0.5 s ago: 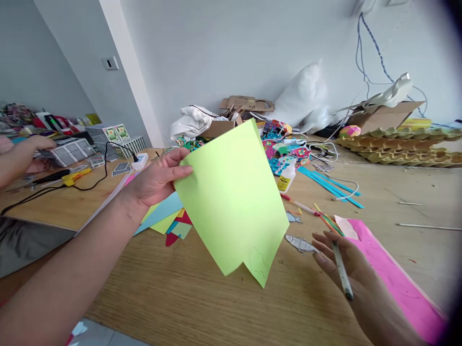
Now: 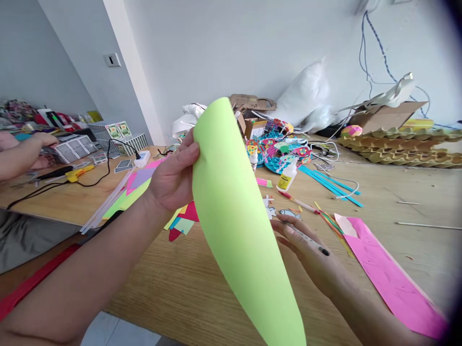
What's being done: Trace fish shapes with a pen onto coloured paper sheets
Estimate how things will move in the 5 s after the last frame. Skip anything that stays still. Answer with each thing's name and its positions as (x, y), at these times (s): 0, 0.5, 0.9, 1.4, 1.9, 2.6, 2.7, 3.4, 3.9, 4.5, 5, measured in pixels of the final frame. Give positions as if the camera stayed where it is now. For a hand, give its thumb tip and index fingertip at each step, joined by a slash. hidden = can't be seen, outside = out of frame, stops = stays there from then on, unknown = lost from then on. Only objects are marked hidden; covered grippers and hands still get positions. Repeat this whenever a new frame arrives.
lime green paper sheet: (238, 221) (235, 237) stops
clear pen with black ends: (307, 239) (358, 285) (336, 270) (289, 220) (293, 221) (307, 223) (308, 222) (328, 222) (307, 272) (269, 296) (258, 288)
plump paper fish template: hidden hidden (268, 211) (268, 211) (268, 211) (268, 211) (274, 209) (278, 214) (258, 265) (237, 273) (234, 271)
right hand: (286, 225)/(277, 219) (295, 250)/(280, 242) (303, 242)/(303, 242) (278, 215)/(274, 212) (284, 219)/(278, 212) (299, 221)/(296, 211) (299, 221)/(297, 210) (297, 211)/(297, 214) (266, 257)/(269, 258) (246, 277)/(251, 280) (245, 276)/(246, 271)

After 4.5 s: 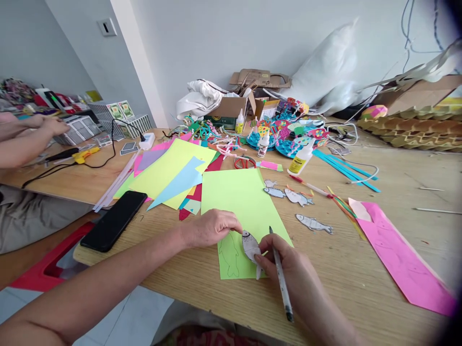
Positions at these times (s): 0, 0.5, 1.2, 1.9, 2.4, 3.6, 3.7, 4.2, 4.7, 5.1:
clear pen with black ends: (280, 272) (268, 265) (271, 282) (272, 289) (271, 288) (268, 286) (268, 286) (267, 285) (267, 285) (318, 280)
left hand: (227, 227)/(244, 238) (226, 236)/(244, 245) (229, 237)/(245, 245) (224, 228)/(246, 240) (225, 228)/(245, 240) (233, 233)/(245, 245) (232, 231)/(245, 242) (229, 223)/(242, 228) (233, 232)/(245, 246) (234, 231)/(245, 247)
right hand: (257, 254)/(262, 258) (255, 254)/(256, 249) (263, 272)/(253, 259) (267, 270)/(250, 265) (264, 267)/(250, 265) (265, 269)/(248, 264) (264, 269)/(249, 265) (260, 266)/(248, 263) (260, 265)/(248, 263) (269, 253)/(254, 257)

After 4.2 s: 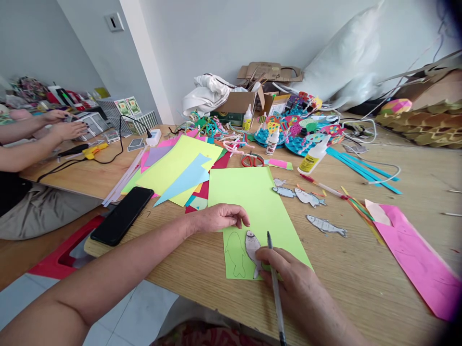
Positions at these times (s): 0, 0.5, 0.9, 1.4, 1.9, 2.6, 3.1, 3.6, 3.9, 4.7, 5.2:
clear pen with black ends: (276, 287) (276, 288) (334, 287) (290, 246) (285, 247) (284, 249) (284, 247) (283, 246) (283, 244) (285, 246) (301, 277)
left hand: (236, 222)/(249, 228) (240, 231)/(252, 246) (241, 230)/(252, 247) (246, 231)/(252, 244) (247, 232)/(251, 243) (245, 230)/(251, 244) (243, 229)/(250, 244) (242, 228)/(251, 243) (240, 227)/(254, 237) (241, 227)/(255, 233) (241, 227)/(256, 234)
right hand: (268, 268)/(255, 264) (268, 267)/(256, 264) (280, 256)/(263, 259) (259, 246)/(258, 249) (256, 247)/(254, 250) (253, 247)/(253, 252) (253, 245)/(254, 250) (254, 243)/(253, 247) (254, 240)/(252, 244) (256, 238)/(254, 241) (264, 251)/(258, 253)

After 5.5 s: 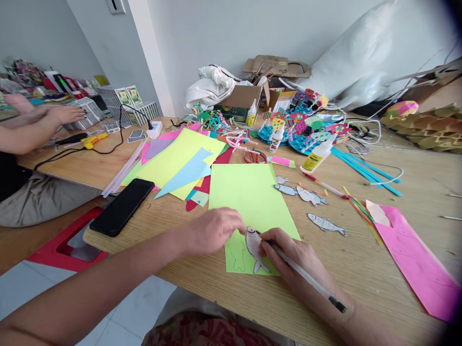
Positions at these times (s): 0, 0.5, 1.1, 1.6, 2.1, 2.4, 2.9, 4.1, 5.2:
clear pen with black ends: (300, 270) (298, 264) (288, 237) (286, 238) (287, 236) (287, 235) (287, 232) (287, 233) (289, 235)
left hand: (236, 228)/(247, 237) (248, 257)/(257, 250) (248, 258)/(254, 252) (248, 259)/(254, 252) (249, 258)/(251, 256) (248, 257)/(253, 255) (248, 255)/(253, 253) (246, 253)/(253, 253) (246, 252)/(255, 249)
right hand: (266, 243)/(261, 248) (263, 240)/(260, 244) (258, 233)/(257, 236) (256, 231)/(256, 236) (257, 229)/(258, 234) (258, 228)/(258, 234) stops

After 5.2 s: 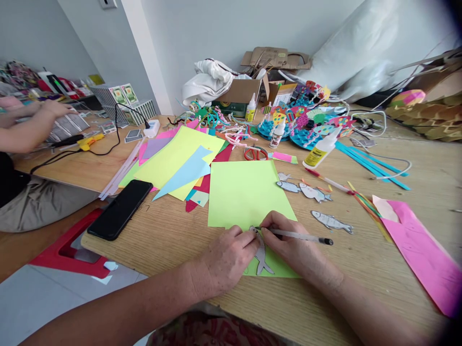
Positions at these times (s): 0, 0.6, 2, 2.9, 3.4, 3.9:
clear pen with black ends: (293, 235) (304, 249) (319, 290) (320, 295) (331, 307) (337, 310)
left hand: (248, 253)/(257, 250) (249, 253)/(259, 246) (246, 258)/(259, 255) (249, 264)/(262, 266) (250, 267)/(263, 268) (250, 267)/(266, 269)
right hand: (263, 228)/(264, 234) (272, 239)/(272, 245) (279, 265)/(278, 275) (278, 269)/(276, 279) (286, 278)/(283, 287) (292, 282)/(287, 288)

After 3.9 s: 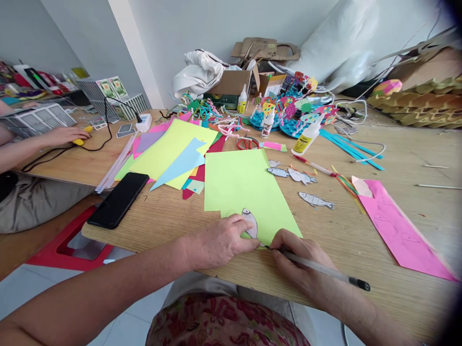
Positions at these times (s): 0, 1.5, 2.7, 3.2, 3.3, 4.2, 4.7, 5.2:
clear pen with black ends: (316, 267) (311, 259) (306, 265) (304, 265) (304, 264) (303, 264) (302, 264) (305, 258)
right hand: (280, 251)/(276, 256) (273, 247)/(271, 254) (267, 250)/(266, 257) (266, 251)/(265, 259) (265, 252)/(264, 259) (263, 251)/(263, 259) stops

